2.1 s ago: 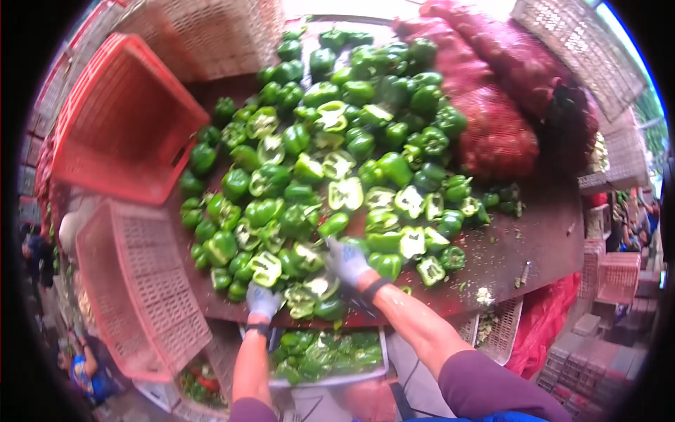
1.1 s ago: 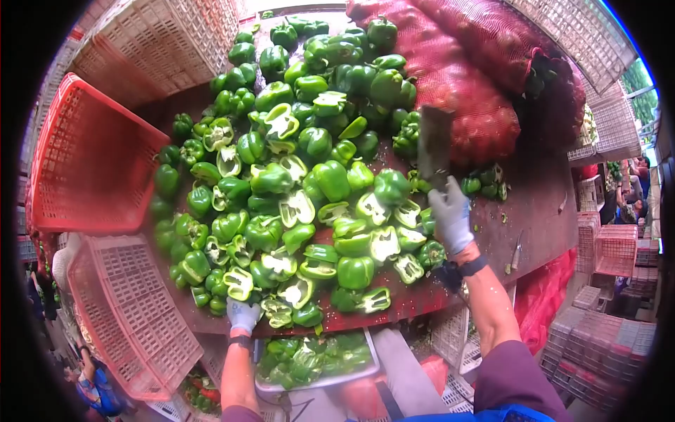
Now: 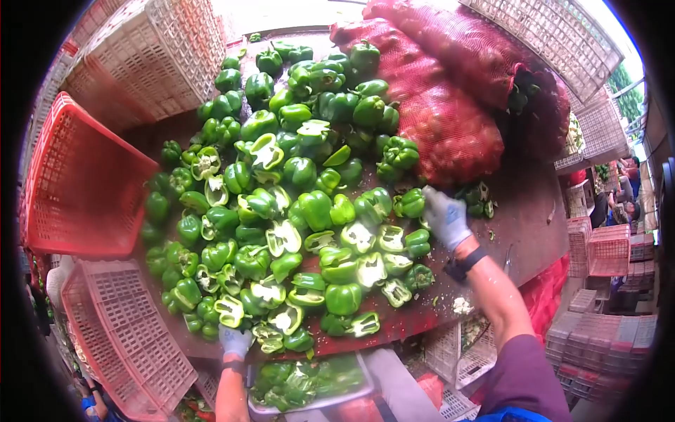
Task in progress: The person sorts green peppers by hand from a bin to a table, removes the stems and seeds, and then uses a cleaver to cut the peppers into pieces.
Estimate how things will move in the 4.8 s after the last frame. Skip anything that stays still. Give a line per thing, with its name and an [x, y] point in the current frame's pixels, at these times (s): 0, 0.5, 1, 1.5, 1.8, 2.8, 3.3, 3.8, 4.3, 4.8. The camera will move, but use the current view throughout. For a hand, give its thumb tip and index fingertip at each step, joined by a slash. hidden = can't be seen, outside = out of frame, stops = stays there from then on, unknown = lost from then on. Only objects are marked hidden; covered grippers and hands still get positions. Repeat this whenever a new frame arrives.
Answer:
cleaver with wooden handle: [416, 184] [406, 171] [338, 129] [408, 102] [368, 137] [372, 185] [378, 175] [346, 126] [390, 96] [377, 148]
right hand: [427, 202]/[424, 193] [426, 194]/[424, 186] [344, 145]/[344, 145] [412, 143]/[413, 134] [384, 158]/[384, 158] [390, 204]/[392, 206] [394, 196]/[392, 187] [363, 142]/[366, 142] [384, 133]/[385, 129] [392, 164]/[386, 150]

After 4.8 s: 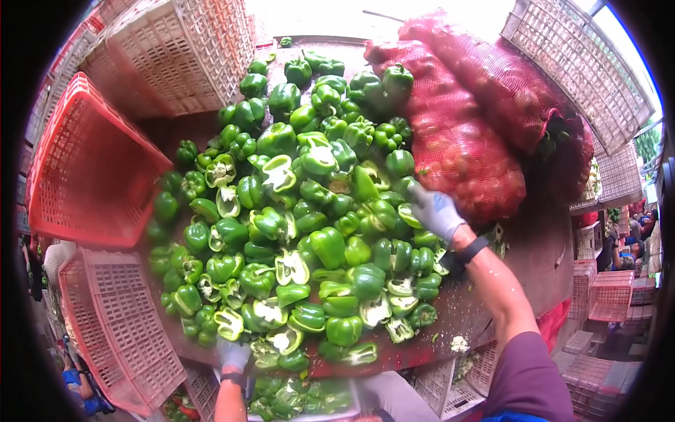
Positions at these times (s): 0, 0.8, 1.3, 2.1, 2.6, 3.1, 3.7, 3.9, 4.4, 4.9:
cleaver with wooden handle: [401, 185] [415, 189] [428, 132] [425, 210] [431, 228] [491, 292] [490, 296] [500, 278] [461, 316] [435, 339]
large green pepper half: [327, 247] [327, 247] [327, 247] [327, 247] [327, 247] [327, 247] [327, 243] [326, 243] [291, 319] [290, 391]
left hand: [245, 344]/[232, 327] [245, 346]/[230, 329] [245, 345]/[231, 329] [244, 344]/[229, 332] [248, 342]/[238, 330] [298, 314]/[289, 305] [338, 251]/[317, 244] [337, 252]/[317, 244] [290, 331]/[280, 312] [297, 410]/[297, 409]
right hand: [414, 204]/[410, 188] [424, 216]/[426, 209] [414, 155]/[416, 151] [434, 235]/[438, 226] [439, 256]/[441, 248] [486, 314]/[493, 303] [481, 309]/[491, 304] [487, 303]/[498, 292] [450, 334]/[460, 322] [310, 391]/[312, 371]

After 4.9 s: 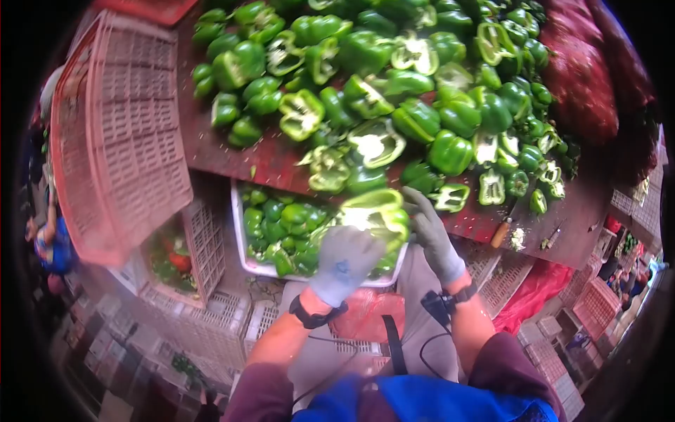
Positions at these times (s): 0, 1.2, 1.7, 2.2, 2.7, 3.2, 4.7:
white plastic bin of peppers: [311, 232] [311, 232] [311, 232] [311, 232] [311, 232] [311, 232] [322, 214]
large green pepper half: [373, 217] [326, 279] [315, 301] [291, 282] [312, 218] hidden hidden
left hand: [371, 254]/[374, 250] [333, 294]/[323, 263] [322, 309]/[307, 295] [301, 283]/[292, 286] [313, 220]/[305, 206] [320, 214]/[314, 200] [255, 259]/[251, 254]
right hand: [411, 221]/[409, 193] [338, 274]/[335, 260] [364, 291]/[353, 273] [515, 295]/[523, 285] [507, 280]/[513, 275] [505, 264]/[513, 254] [407, 225]/[408, 220]

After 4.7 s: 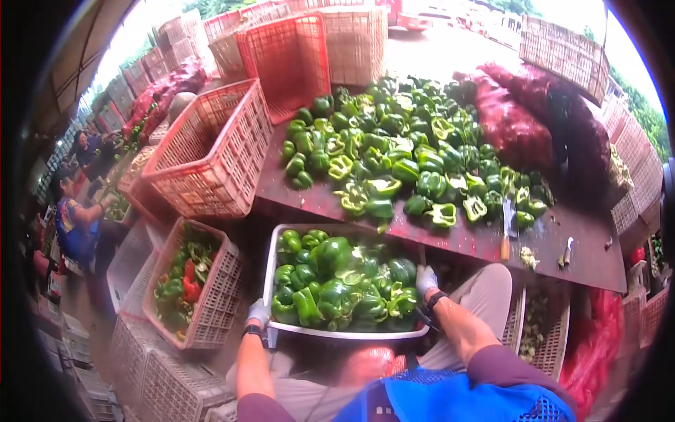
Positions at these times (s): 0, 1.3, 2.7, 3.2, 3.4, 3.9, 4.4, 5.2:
green pepper half: [382, 187] [364, 219] hidden hidden hidden hidden hidden hidden
green pepper half: [442, 215] [442, 215] [442, 215] [442, 215] [438, 211] [374, 286] [363, 277] hidden
left hand: [269, 304]/[266, 304] [321, 264]/[328, 259] [288, 269]/[282, 255] [328, 270]/[326, 259] [364, 294]/[364, 275] [358, 284]/[375, 278] [372, 284]/[358, 263] [383, 297]/[382, 273]
right hand: [420, 264]/[421, 271] [360, 239]/[355, 226] [560, 289]/[561, 287] [469, 218]/[471, 211] [428, 219]/[437, 206] [381, 305]/[373, 297] [463, 242]/[462, 232] [407, 253]/[398, 243]

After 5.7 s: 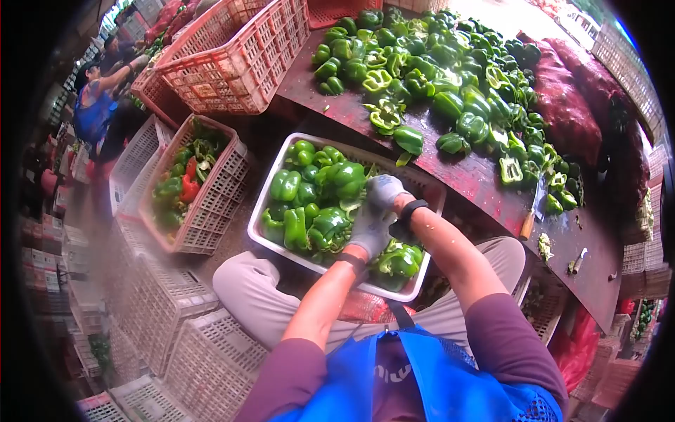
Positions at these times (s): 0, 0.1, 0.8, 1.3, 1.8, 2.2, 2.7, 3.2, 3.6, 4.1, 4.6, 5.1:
dark green pepper half: [408, 139] [408, 139] [419, 139] [401, 185] [396, 207] [413, 224] hidden hidden hidden hidden hidden hidden
green pepper half: [472, 128] [472, 128] [472, 128] [472, 128] [472, 128] [472, 128] [472, 128] [472, 128] [466, 130] [469, 136] [394, 179] [384, 193]
small dark green pepper piece: [452, 143] [452, 143] [452, 143] [452, 143] [452, 143] [452, 143] [452, 143] [452, 143] [452, 143] [460, 166] [409, 208] [400, 209]
left hand: [392, 224]/[395, 203] [392, 230]/[394, 205] [415, 146]/[416, 134] [409, 189]/[409, 180] [396, 220]/[397, 215] [417, 227]/[423, 222] [432, 208]/[433, 196] [445, 212]/[422, 214] [442, 217]/[438, 201] [466, 171]/[452, 144] [410, 200]/[400, 183] [384, 182]/[395, 194]
right hand: [371, 191]/[371, 192] [376, 194]/[375, 199] [482, 208]/[479, 195] [410, 196]/[406, 168] [406, 210]/[402, 201] [431, 215]/[430, 216] [532, 220]/[531, 213] [543, 239]/[551, 223] [469, 140]/[458, 121] [466, 154]/[473, 142] [407, 203]/[412, 189] [398, 217]/[404, 190]

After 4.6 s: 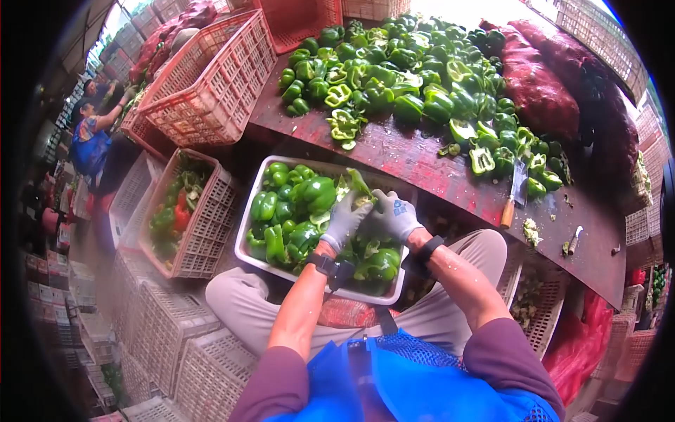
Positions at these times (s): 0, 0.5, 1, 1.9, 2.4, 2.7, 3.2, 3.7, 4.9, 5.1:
green pepper half: [358, 187] [348, 202] [342, 196] [334, 197] [339, 199] [340, 200] hidden hidden hidden hidden
left hand: [373, 205]/[363, 191] [345, 191]/[358, 201] [351, 206]/[347, 202] [337, 203]/[346, 202] [347, 206]/[346, 206] [324, 205]/[334, 198] [387, 183]/[381, 167] [372, 251]/[362, 211] [340, 212]/[334, 200] [353, 213]/[344, 202]
right hand: [371, 209]/[376, 194] [362, 223]/[363, 196] [345, 228]/[346, 214] [341, 219]/[344, 209] [348, 210]/[348, 215] [343, 191]/[337, 188] [502, 199]/[501, 176] [408, 249]/[404, 220] [350, 216]/[347, 192] [358, 217]/[359, 199]

